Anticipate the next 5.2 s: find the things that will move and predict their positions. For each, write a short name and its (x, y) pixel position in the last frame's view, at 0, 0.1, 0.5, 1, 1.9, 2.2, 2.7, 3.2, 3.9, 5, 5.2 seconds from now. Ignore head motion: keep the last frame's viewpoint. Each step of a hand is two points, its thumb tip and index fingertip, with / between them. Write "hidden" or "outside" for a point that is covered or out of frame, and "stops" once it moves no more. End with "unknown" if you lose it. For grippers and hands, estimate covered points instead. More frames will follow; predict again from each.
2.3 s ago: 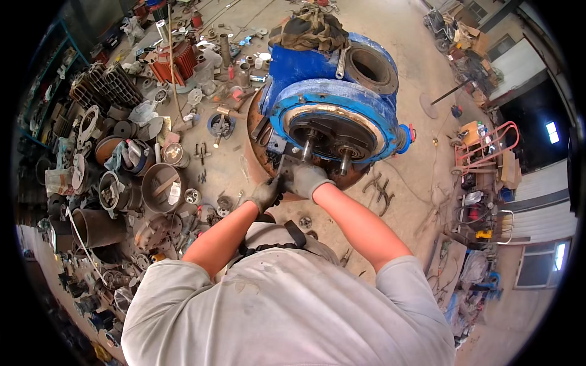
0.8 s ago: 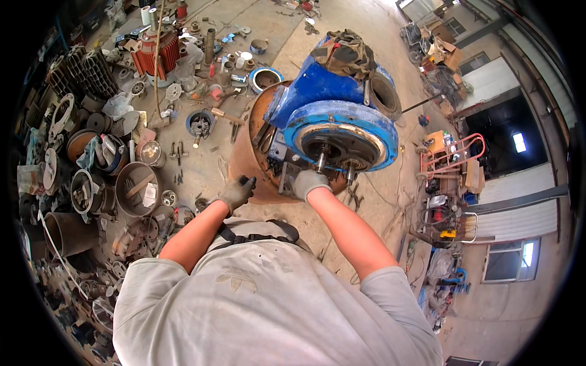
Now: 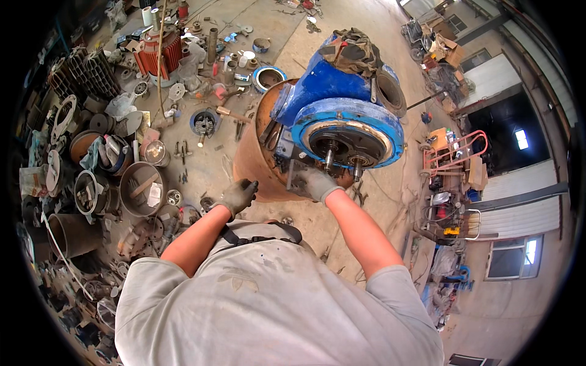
square metal plate with holes: (299, 178) (299, 178) (296, 176) (300, 181) (310, 184) (309, 183) (308, 184) (304, 182) stops
left hand: (257, 183)/(255, 191) (259, 183)/(256, 187) (272, 179)/(270, 177) (293, 187)/(294, 174) (317, 194)/(323, 178) (320, 194)/(321, 175) (315, 187)/(323, 179) (307, 186)/(304, 177) (306, 185)/(308, 175) (301, 182)/(298, 177) (302, 182)/(288, 178)
right hand: (300, 185)/(297, 177) (299, 185)/(302, 178) (302, 180)/(304, 182) (306, 185)/(301, 173) (311, 190)/(314, 178) (309, 189)/(314, 175) (306, 186)/(309, 174) (303, 186)/(311, 171) (300, 187)/(307, 173) (307, 188)/(311, 176) (304, 187)/(306, 174)

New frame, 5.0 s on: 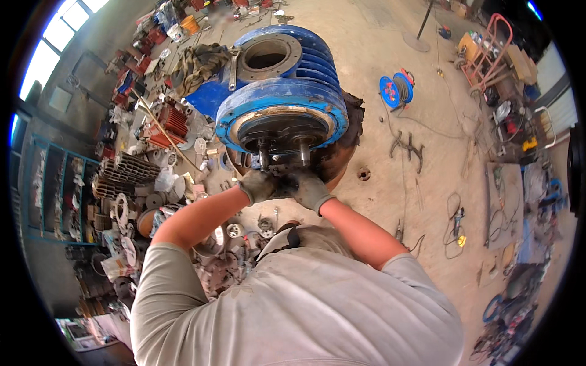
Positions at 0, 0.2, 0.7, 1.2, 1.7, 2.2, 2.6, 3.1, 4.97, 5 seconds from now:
left hand: (281, 185)/(280, 180) (284, 184)/(275, 184) (257, 207)/(260, 211) (263, 203)/(265, 203) (251, 196)/(253, 197) (262, 183)/(260, 177) (277, 174)/(284, 159) (285, 175)/(291, 163) (282, 180)/(279, 164) (282, 179)/(279, 163)
right hand: (290, 187)/(290, 173) (289, 186)/(287, 173) (276, 174)/(277, 177) (284, 180)/(281, 176) (288, 179)/(292, 175) (287, 183)/(286, 175) (292, 181)/(291, 174) (287, 186)/(282, 179) (325, 171)/(330, 165) (319, 174)/(323, 167)

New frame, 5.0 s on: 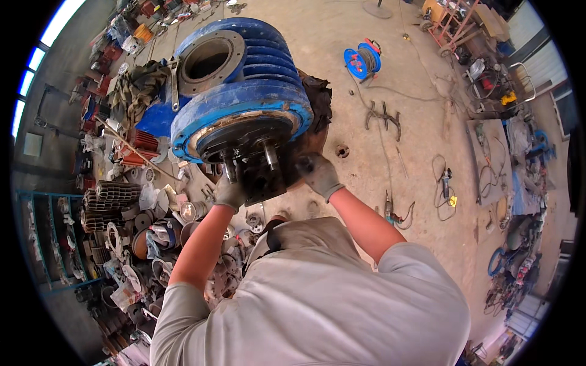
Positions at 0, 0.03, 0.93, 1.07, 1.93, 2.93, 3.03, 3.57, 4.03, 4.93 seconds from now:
left hand: (256, 180)/(250, 164) (256, 179)/(250, 163) (254, 169)/(249, 161) (255, 168)/(251, 165) (257, 170)/(248, 160) (255, 171)/(250, 168) (251, 167)/(246, 164) (254, 170)/(249, 164) (242, 163)/(236, 157) (273, 185)/(268, 176)
right hand: (299, 163)/(303, 155) (293, 167)/(297, 159) (266, 171)/(265, 151) (267, 171)/(266, 148) (266, 172)/(269, 164) (270, 172)/(273, 162) (273, 171)/(274, 161) (270, 169)/(274, 163) (267, 170)/(269, 153) (273, 165)/(272, 159)

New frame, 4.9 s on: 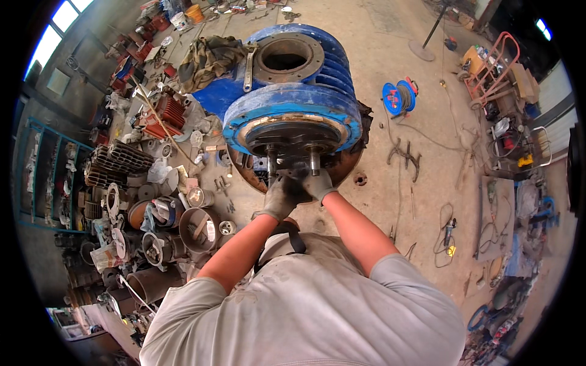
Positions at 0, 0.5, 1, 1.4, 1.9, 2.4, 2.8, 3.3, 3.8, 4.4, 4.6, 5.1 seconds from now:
square metal plate with holes: (293, 186) (296, 187) (297, 185) (290, 185) (288, 187) (285, 185) (287, 185) (304, 185) (361, 247) (381, 304) (387, 294) (372, 269)
round metal gear: hidden hidden hidden hidden hidden hidden hidden hidden (288, 189) (281, 186) (278, 182) (241, 251)
left hand: (300, 193)/(298, 184) (299, 190)/(296, 184) (301, 190)/(298, 184) (274, 181)/(275, 179) (259, 195)/(266, 194) (260, 193)/(272, 198) (238, 197)/(235, 214) (238, 225)/(236, 239) (287, 215)/(277, 197) (285, 197)/(284, 186) (284, 198)/(283, 186) (248, 264)/(242, 257)
right hand: (303, 175)/(303, 169) (304, 175)/(305, 171) (301, 175)/(299, 170) (297, 176)/(300, 171) (293, 178)/(300, 171) (268, 205)/(268, 195) (283, 210)/(283, 180) (312, 202)/(304, 176) (358, 258)/(365, 243) (398, 305)/(386, 301) (407, 297)/(394, 286) (377, 257)/(370, 261)

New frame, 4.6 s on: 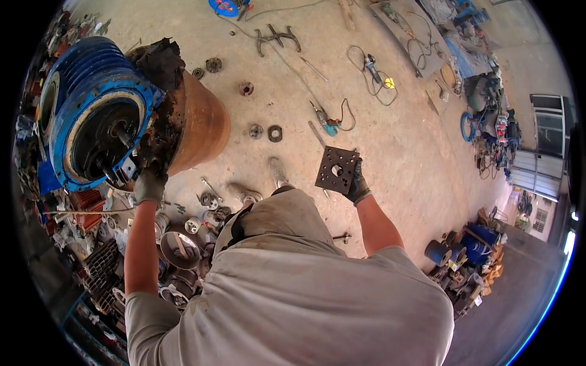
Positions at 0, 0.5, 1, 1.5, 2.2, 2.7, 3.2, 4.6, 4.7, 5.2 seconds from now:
square metal plate with holes: (337, 170) (305, 158) (285, 155) (262, 179) (247, 179) (224, 178) (208, 145) (194, 193) (194, 189) (149, 159)
round metal gear: (155, 167) (192, 242) (227, 231) (198, 211) (191, 206) stops
left hand: (166, 175)/(160, 167) (202, 247)/(197, 246) (232, 233)/(230, 236) (194, 214)/(196, 213) (234, 243)/(238, 245) (187, 240)/(188, 237) (168, 192)/(187, 184) (181, 173)/(200, 164) (180, 169)/(203, 158) (142, 152)/(162, 141)
right hand: (361, 159)/(339, 157) (297, 145)/(297, 152) (279, 172)/(285, 154) (249, 184)/(255, 179) (235, 189)/(243, 178) (214, 173)/(223, 171) (218, 140)/(211, 130) (189, 190)/(142, 185) (192, 191)/(159, 179) (158, 139)/(148, 126)

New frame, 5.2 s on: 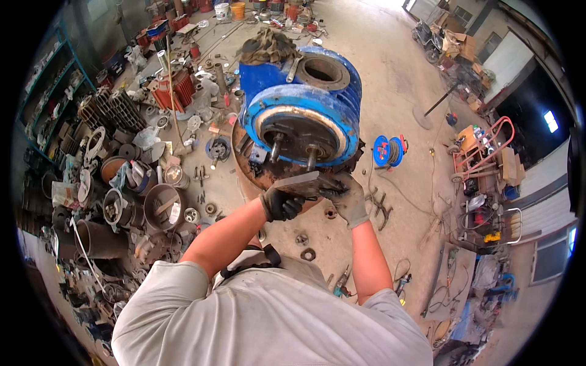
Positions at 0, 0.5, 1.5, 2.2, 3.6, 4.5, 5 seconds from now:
square metal plate with holes: (297, 184) (302, 175) (306, 164) (307, 165) (316, 168) (321, 162) (321, 163)
left hand: (301, 176)/(318, 192) (306, 167)/(322, 179) (292, 142)/(320, 167) (290, 175)/(305, 190) (292, 154)/(314, 175) (297, 153)/(313, 169) (298, 154)/(313, 170)
right hand: (323, 191)/(329, 179) (327, 179)/(333, 169) (326, 173)/(334, 160) (314, 194)/(334, 183) (320, 182)/(325, 181) (320, 175)/(325, 173) (321, 173)/(326, 172)

